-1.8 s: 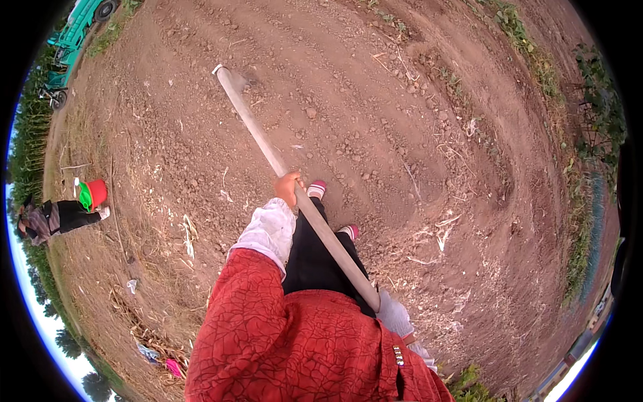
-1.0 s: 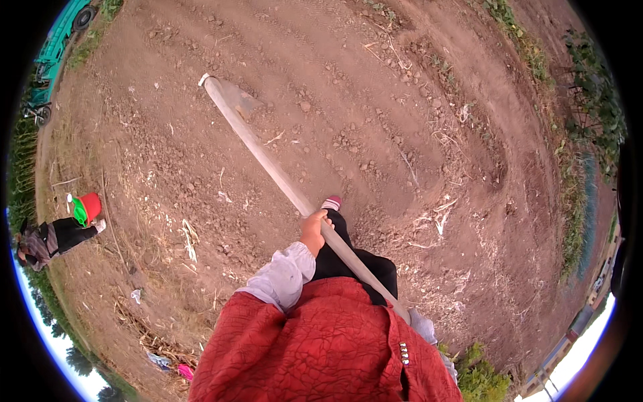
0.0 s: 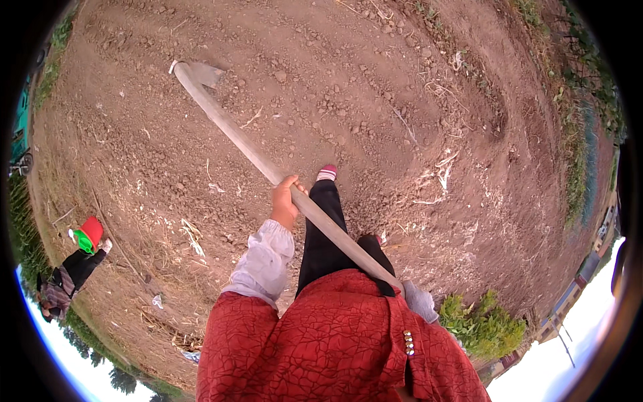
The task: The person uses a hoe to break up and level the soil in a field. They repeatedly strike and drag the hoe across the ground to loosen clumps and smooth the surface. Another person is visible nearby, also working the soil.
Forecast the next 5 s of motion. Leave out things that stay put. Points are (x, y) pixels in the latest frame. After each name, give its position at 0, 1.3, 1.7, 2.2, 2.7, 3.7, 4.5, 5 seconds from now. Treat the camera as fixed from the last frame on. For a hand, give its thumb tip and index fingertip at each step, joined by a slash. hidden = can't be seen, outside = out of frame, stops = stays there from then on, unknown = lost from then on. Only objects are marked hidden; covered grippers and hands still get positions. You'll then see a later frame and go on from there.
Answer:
long wooden-handled hoe: (273, 174) (369, 226) (367, 238) (325, 207) (337, 211) (397, 262) (382, 254) (394, 254)
left hand: (296, 175)/(293, 179) (378, 220)/(374, 221) (399, 251)/(395, 253) (338, 201)/(336, 202) (347, 204)/(346, 207) (394, 244)/(393, 247) (388, 238)/(387, 241) (396, 238)/(395, 240)
right hand: (399, 296)/(408, 288) (444, 299)/(449, 292) (449, 311)/(454, 304) (420, 284)/(425, 277) (413, 290)/(419, 282) (447, 309)/(452, 302) (444, 317)/(451, 306) (451, 308)/(456, 298)

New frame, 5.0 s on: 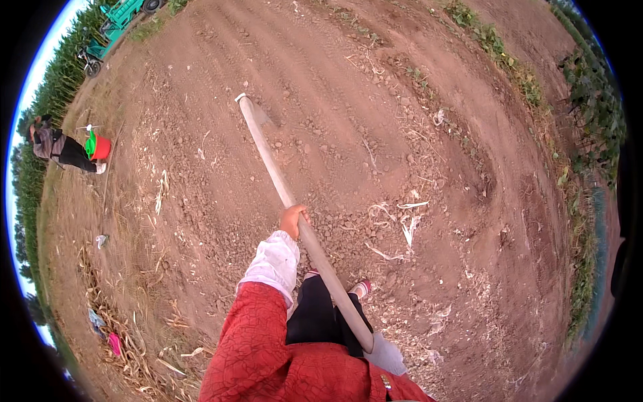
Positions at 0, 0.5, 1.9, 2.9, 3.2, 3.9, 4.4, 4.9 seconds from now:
long wooden-handled hoe: (287, 199) (322, 239) (302, 209) (315, 257) (326, 264) (337, 279) (315, 255) (304, 213)
left hand: (305, 206)/(304, 209) (338, 249)/(337, 251) (325, 225)/(322, 227) (307, 223)/(305, 227) (325, 245)/(323, 246) (364, 306)/(360, 307) (336, 267)/(334, 269) (312, 216)/(310, 219)
right hand: (361, 351)/(375, 340) (400, 371)/(411, 363) (361, 327)/(372, 321) (387, 379)/(400, 370) (395, 387)/(408, 381) outside (393, 386)/(401, 381) (376, 353)/(385, 347)

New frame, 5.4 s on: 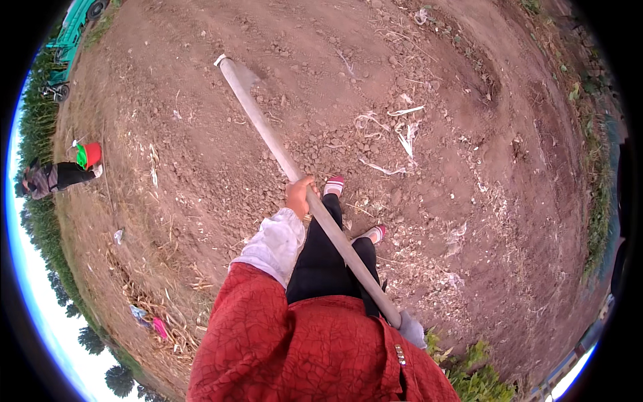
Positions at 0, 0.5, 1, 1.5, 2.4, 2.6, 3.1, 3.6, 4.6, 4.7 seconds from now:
long wooden-handled hoe: (292, 173) (317, 210) (330, 230) (331, 243) (329, 249) (319, 252) (286, 265) (276, 266) (300, 309) (299, 310)
left hand: (313, 178)/(310, 179) (339, 217)/(336, 220) (355, 242)/(352, 244) (363, 266)/(360, 267) (361, 266)/(360, 268) (346, 258)/(344, 260) (297, 256)/(298, 257) (237, 244)/(239, 245) (245, 293)/(249, 293) (243, 294)/(247, 294)
right hand: (391, 327)/(401, 322) (404, 347)/(414, 342) (413, 355)/(423, 349) (418, 366)/(426, 362) (438, 359)/(443, 354) (445, 345)/(450, 340) (446, 319)/(450, 313) (479, 281)/(482, 273) stops

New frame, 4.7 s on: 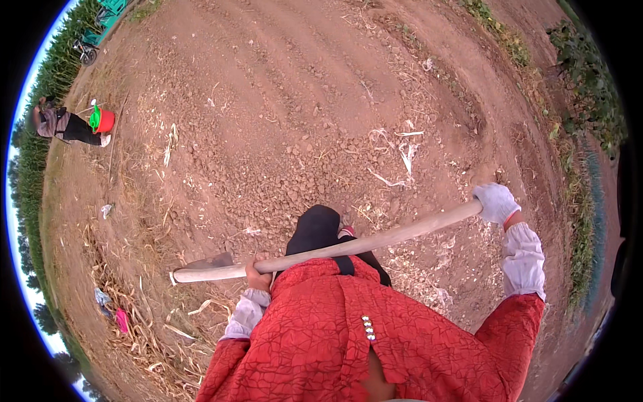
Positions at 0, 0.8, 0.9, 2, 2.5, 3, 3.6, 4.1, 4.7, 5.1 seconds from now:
long wooden-handled hoe: (325, 253) (268, 254) (266, 256) (241, 172) (194, 105) (187, 58) (186, 38) (192, 38) (200, 42) (203, 49)
left hand: (253, 256)/(257, 257) (234, 273)/(232, 268) (228, 271)/(230, 269) (202, 218)/(204, 219) (179, 158)/(181, 159) (170, 122)/(164, 123) (160, 98)/(162, 100) (165, 91)/(167, 92) (172, 90)/(173, 91) (186, 73)/(185, 74)
right hand: (481, 206)/(481, 199) (425, 176)/(422, 166) (419, 176)/(415, 166) (366, 68)/(363, 62) outside outside outside outside outside outside

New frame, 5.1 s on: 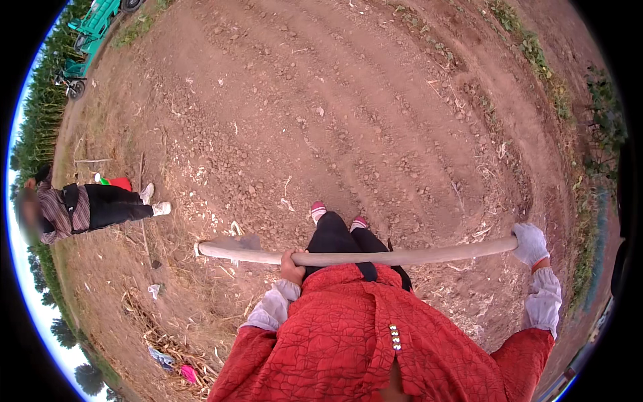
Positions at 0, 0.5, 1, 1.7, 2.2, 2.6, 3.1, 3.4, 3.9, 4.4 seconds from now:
long wooden-handled hoe: (352, 259) (348, 235) (348, 199) (349, 211) (334, 229) (323, 229) (305, 224) (289, 206) (275, 173) (252, 143)
left hand: (300, 253)/(298, 251) (328, 204)/(327, 207) (345, 176)/(344, 180) (344, 187)/(342, 189) (325, 204)/(324, 206) (310, 207)/(309, 210) (283, 199)/(283, 202) (273, 185)/(274, 188) (258, 155)/(258, 159) (234, 130)/(234, 134)
right hand: (514, 243)/(516, 237) (482, 330)/(489, 325) (440, 356)/(448, 353) (435, 362)/(442, 359) (445, 357)/(452, 352) (462, 332)/(469, 326) (460, 305)/(466, 297) (460, 299)/(468, 291) (457, 266)/(464, 259) (443, 206)/(450, 199)

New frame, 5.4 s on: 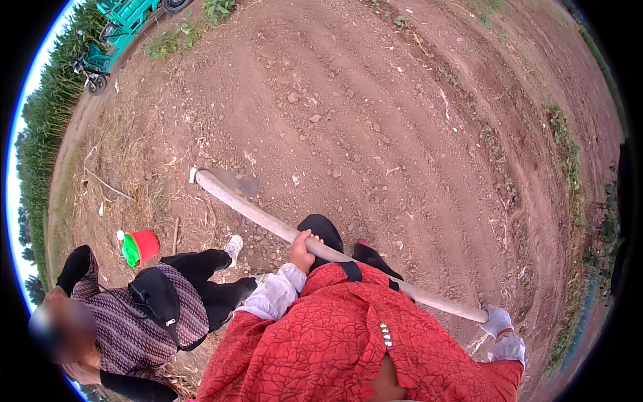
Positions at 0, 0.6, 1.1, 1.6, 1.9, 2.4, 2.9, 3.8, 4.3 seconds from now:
long wooden-handled hoe: (333, 255) (282, 193) (256, 122) (242, 98) (236, 90) (233, 68) (227, 83) (227, 97) (229, 96)
left hand: (309, 230)/(309, 233) (272, 174)/(271, 177) (245, 110)/(245, 113) (239, 92)/(238, 95) (239, 81)/(238, 84) (238, 57)/(236, 59) (233, 75)/(231, 77) (230, 67)/(227, 69) (231, 70)/(228, 72)
right hand: (483, 321)/(487, 315) (466, 291)/(472, 284) (421, 193)/(427, 191) (363, 167)/(373, 167) (302, 170)/(318, 170) (262, 156)/(276, 156) (249, 168)/(262, 167) (240, 181)/(251, 180) (240, 181)/(251, 178)

